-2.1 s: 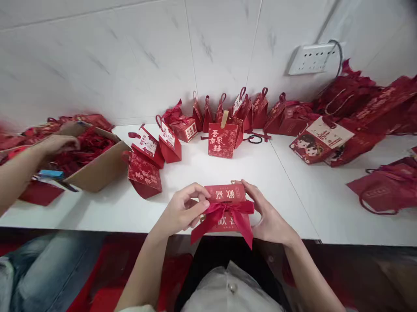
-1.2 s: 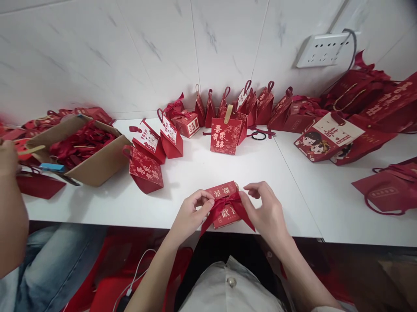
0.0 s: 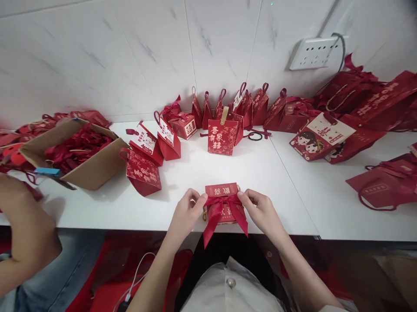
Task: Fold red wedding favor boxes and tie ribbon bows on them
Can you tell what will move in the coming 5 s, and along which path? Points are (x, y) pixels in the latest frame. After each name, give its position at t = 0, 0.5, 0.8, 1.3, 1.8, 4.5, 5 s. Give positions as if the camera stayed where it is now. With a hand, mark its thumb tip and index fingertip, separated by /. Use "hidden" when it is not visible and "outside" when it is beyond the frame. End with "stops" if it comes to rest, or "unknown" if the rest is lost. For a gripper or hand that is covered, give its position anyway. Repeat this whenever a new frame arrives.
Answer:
red favor box with ribbon bow: (223, 204) (224, 204) (222, 203) (229, 204) (278, 213) outside hidden
left hand: (206, 193)/(200, 203) (208, 198)/(204, 212) (208, 198)/(204, 211) (206, 197)/(205, 200) (262, 232)/(276, 241) unknown
right hand: (238, 191)/(247, 207) (241, 192)/(247, 206) (244, 196)/(243, 202) (235, 218)/(247, 179) (271, 227)/(351, 216) outside unknown

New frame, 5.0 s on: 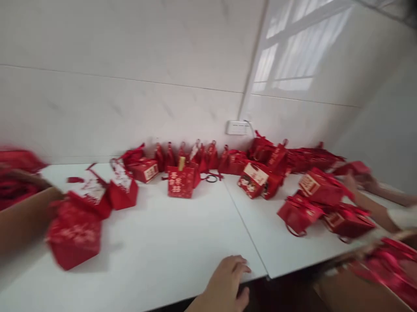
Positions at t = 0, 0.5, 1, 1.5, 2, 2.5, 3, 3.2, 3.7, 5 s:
red floral favor box with red loop handle: (74, 234) (56, 241) (110, 257) (160, 212) (164, 207) (165, 204) (167, 203) (168, 203) (168, 205) (167, 207)
left hand: (239, 284)/(250, 272) (70, 244)/(32, 244) (85, 225)/(92, 234) (162, 185)/(166, 182) (161, 168)/(158, 179) (161, 168)/(158, 179) (161, 169)/(160, 179) (163, 170)/(163, 180) (167, 173)/(165, 183) (166, 179)/(167, 170)

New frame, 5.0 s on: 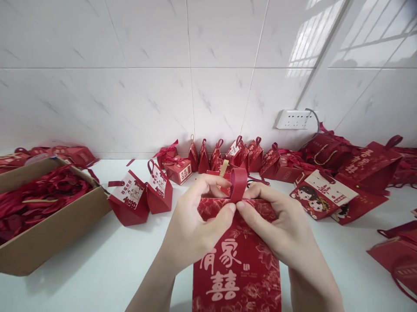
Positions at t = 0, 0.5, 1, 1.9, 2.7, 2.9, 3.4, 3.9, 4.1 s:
red floral favor box with red loop handle: (237, 257) (241, 258) (232, 236) (236, 235) (241, 239) (238, 243) (242, 284) (253, 254) (247, 250)
left hand: (227, 203)/(229, 189) (229, 199)/(222, 195) (230, 197)/(228, 192) (241, 207)/(243, 177) (244, 209)/(248, 202) (242, 212)/(245, 202) (255, 234)/(253, 202) (232, 184)/(242, 183) (247, 196)/(246, 193)
right hand: (239, 200)/(243, 211) (243, 201)/(240, 208) (242, 196)/(239, 195) (247, 197)/(224, 200) (248, 185)/(247, 186) (252, 195)/(247, 191) (250, 225)/(237, 228) (257, 192)/(258, 200) (254, 185)/(263, 199)

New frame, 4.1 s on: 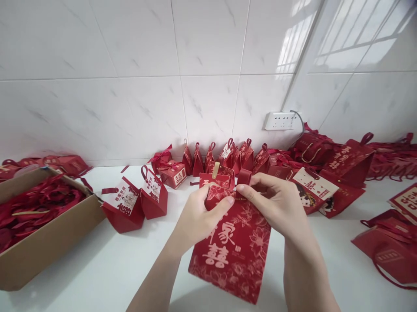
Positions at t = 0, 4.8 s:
right hand: (238, 185)/(247, 197) (156, 240)/(164, 242)

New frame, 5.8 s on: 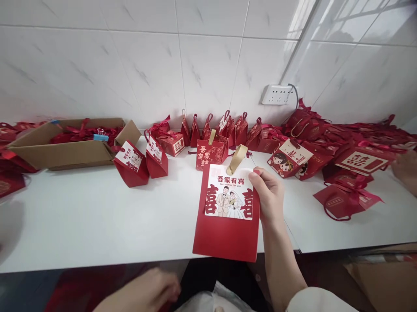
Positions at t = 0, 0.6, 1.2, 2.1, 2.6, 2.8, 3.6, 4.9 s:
red bride-and-groom favor box with gold handle: (228, 211) (229, 172) (216, 140) (221, 137) (229, 135) (230, 133) (231, 130) (225, 181)
left hand: (183, 276)/(192, 271) (210, 144)/(217, 135) (205, 140)/(198, 115) (222, 157)/(228, 136) (192, 128)/(190, 109) (198, 129)/(205, 118) (196, 131)/(202, 118) (199, 134)/(206, 127)
right hand: (248, 173)/(251, 185) (260, 124)/(253, 139) (233, 123)/(215, 131) (244, 116)/(218, 125) (253, 136)/(237, 117) (258, 141)/(244, 113) (258, 145)/(243, 115) (222, 142)/(207, 149)

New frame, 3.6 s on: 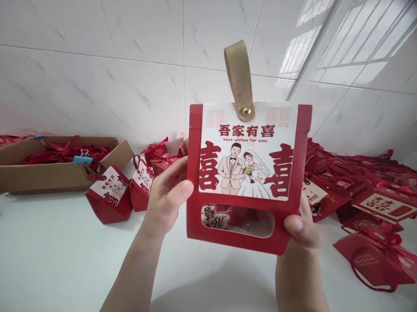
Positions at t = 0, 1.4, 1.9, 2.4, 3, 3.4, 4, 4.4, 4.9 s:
red bride-and-groom favor box with gold handle: (245, 178) (233, 247) (249, 244) (209, 235) (224, 239) (225, 238) (224, 240) (228, 238) (232, 246)
left hand: (195, 177)/(204, 155) (199, 176)/(208, 164) (207, 172)/(215, 177) (204, 179)/(203, 194) (212, 178)/(211, 190) (211, 179)/(210, 192) (212, 180)/(211, 194) (215, 179)/(212, 193) (211, 176)/(210, 188)
right hand: (293, 213)/(258, 156) (229, 186)/(208, 189) unknown

